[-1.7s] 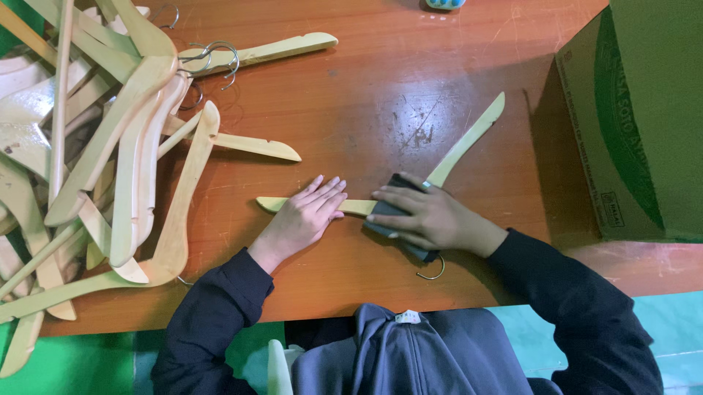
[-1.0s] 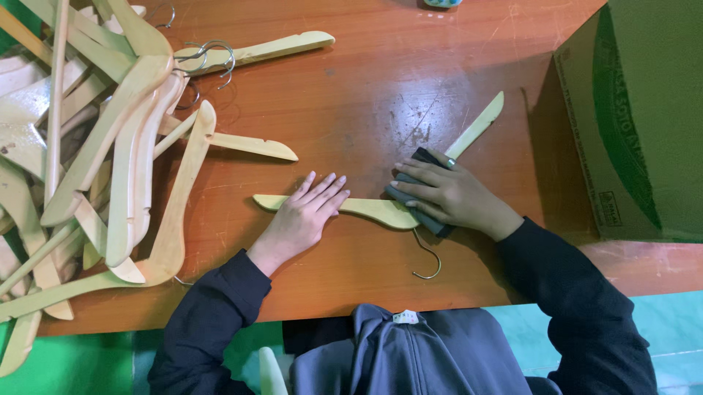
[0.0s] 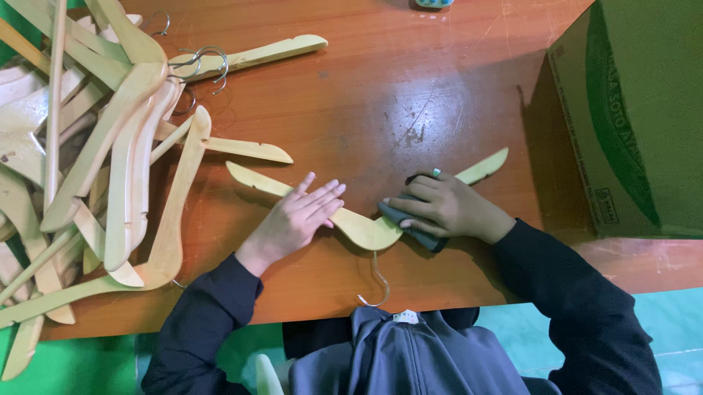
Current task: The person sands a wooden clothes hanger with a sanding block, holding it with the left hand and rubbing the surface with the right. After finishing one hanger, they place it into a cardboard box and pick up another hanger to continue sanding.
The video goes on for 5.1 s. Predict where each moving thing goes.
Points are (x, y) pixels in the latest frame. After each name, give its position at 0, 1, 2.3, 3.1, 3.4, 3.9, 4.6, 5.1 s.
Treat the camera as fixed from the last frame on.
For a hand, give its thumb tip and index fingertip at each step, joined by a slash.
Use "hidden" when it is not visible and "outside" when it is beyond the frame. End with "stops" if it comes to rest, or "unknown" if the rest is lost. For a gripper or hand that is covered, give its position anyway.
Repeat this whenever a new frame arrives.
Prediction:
wooden hanger without crossbar: (371, 234) (358, 232) (364, 240) (352, 207) (347, 202) stops
dark gray sanding block: (415, 215) (400, 217) (449, 216) (427, 204) (436, 207) (423, 209) (400, 210) (420, 206)
left hand: (332, 219)/(341, 200) (358, 248)/(358, 214) (378, 264)/(372, 224) (381, 224)/(374, 186) (371, 221)/(361, 187) (370, 218)/(362, 185) (369, 223)/(362, 188) (367, 222)/(358, 189)
right hand: (402, 225)/(388, 200) (393, 230)/(375, 203) (433, 230)/(414, 200) (397, 221)/(382, 188) (413, 231)/(397, 189) (398, 223)/(379, 195) (386, 226)/(363, 196) (410, 225)/(380, 188)

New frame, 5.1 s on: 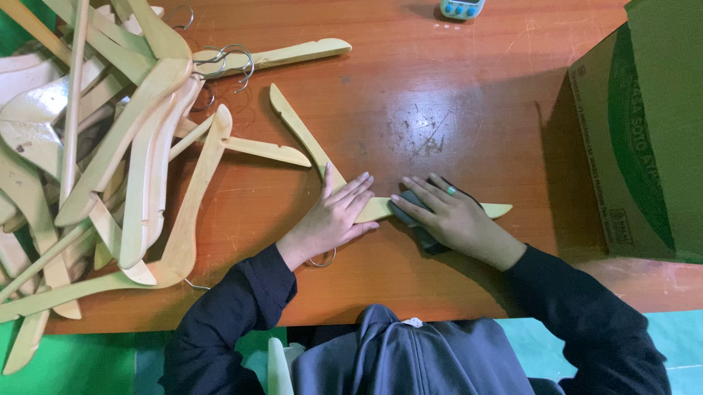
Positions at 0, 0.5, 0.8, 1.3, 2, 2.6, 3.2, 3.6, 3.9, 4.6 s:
dark gray sanding block: (433, 215) (442, 214) (414, 213) (450, 213) (417, 214) (447, 212) (423, 214) (462, 214) (420, 213) (465, 217)
right hand: (421, 234)/(394, 195) (426, 223)/(403, 192) (401, 220)/(377, 192) (435, 218)/(418, 188) (405, 219)/(379, 189) (430, 218)/(416, 186) (416, 217)/(388, 191) (446, 217)/(429, 190) (409, 217)/(384, 190) (444, 222)/(435, 191)

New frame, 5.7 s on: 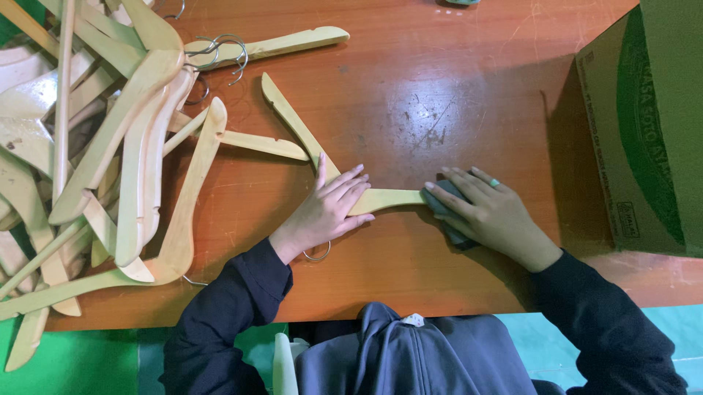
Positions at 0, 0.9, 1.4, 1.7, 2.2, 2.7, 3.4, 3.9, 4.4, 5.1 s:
dark gray sanding block: (460, 211) (429, 209) (447, 208) (408, 207) (442, 207) (419, 210) (404, 211) (451, 210) (418, 210) (410, 208)
right hand: (437, 217)/(428, 184) (414, 217)/(394, 187) (425, 212)/(413, 183) (390, 215)/(366, 188) (422, 210)/(406, 184) (406, 214)/(381, 187) (389, 221)/(367, 189) (422, 217)/(415, 184) (397, 218)/(379, 185) (389, 217)/(368, 184)

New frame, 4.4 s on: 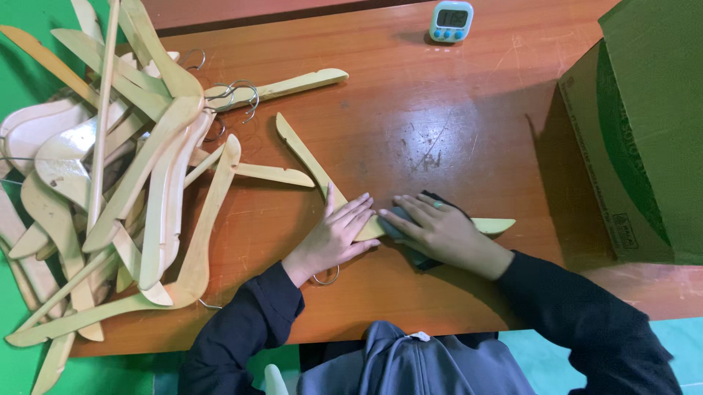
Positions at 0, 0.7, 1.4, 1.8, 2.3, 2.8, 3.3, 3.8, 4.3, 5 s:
dark gray sanding block: (422, 230) (414, 229) (461, 225) (423, 231) (470, 226) (433, 233) (459, 232) (441, 233) (463, 231) (486, 233)
right hand: (402, 238)/(384, 208) (395, 238)/(374, 207) (441, 234)/(424, 205) (411, 238)/(385, 209) (445, 233)/(433, 204) (415, 239)/(395, 210) (436, 236)/(424, 208) (425, 240)/(403, 214) (437, 235)/(428, 209) (464, 241)/(455, 207)

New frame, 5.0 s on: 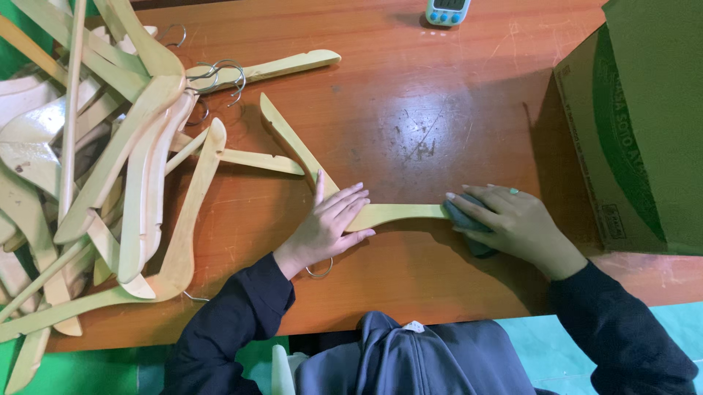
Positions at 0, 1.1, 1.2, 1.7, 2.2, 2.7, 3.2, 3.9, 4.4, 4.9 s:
wooden hanger without crossbar: (350, 218) (356, 227) (356, 227) (356, 227) (358, 228) (363, 228) (373, 204) (412, 164) (432, 148) (481, 139)
dark gray sanding block: (479, 222) (418, 227) (414, 228) (455, 225) (429, 226) (498, 233) (504, 245) (460, 202) (492, 206) (545, 215)
left hand: (373, 235)/(365, 202) (381, 244)/(373, 209) (379, 245)/(372, 210) (379, 243)/(370, 208) (379, 244)/(370, 209) (379, 247)/(373, 212) (321, 199)/(352, 170) (337, 173)/(356, 148) (358, 164)/(371, 139) (397, 155)/(408, 123)
right hand: (457, 229)/(449, 195) (400, 237)/(381, 208) (398, 239)/(375, 208) (434, 234)/(417, 202) (416, 235)/(391, 206) (475, 238)/(466, 210) (489, 239)/(488, 215) (448, 203)/(463, 163) (486, 204)/(498, 172) (539, 220)/(554, 175)

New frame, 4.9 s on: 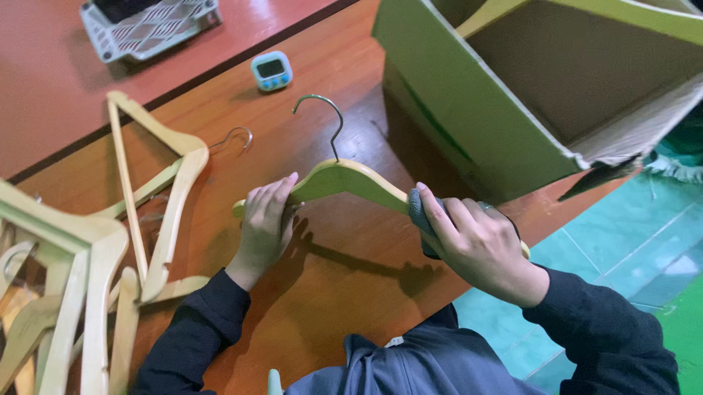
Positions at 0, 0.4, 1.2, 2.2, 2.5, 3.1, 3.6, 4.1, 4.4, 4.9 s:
wooden hanger without crossbar: (341, 177) (378, 149) outside outside (527, 44) stops
dark gray sanding block: (428, 219) (469, 209) outside outside (605, 196) (398, 181) (403, 172) (380, 222) (352, 238) (350, 203)
wooden hanger with crossbar: (192, 151) (192, 151) (192, 151) (192, 151) (192, 151) (338, 89) (360, 73) (411, 170) (361, 179) (347, 191)
left hand: (299, 201)/(292, 174) (327, 174)/(318, 141) (585, 3)/outside outside (469, 126)/(481, 80) (301, 175)/(295, 139) (301, 187)/(298, 159) (327, 288)/(334, 256) (326, 296)/(312, 249) (300, 281)/(290, 250)
right hand: (430, 224)/(420, 185) (478, 218)/(469, 167) outside outside (525, 197)/(526, 183) (379, 190)/(361, 158) (384, 179)/(372, 148) (369, 233)/(345, 213) (339, 248)/(312, 227) (345, 211)/(326, 195)

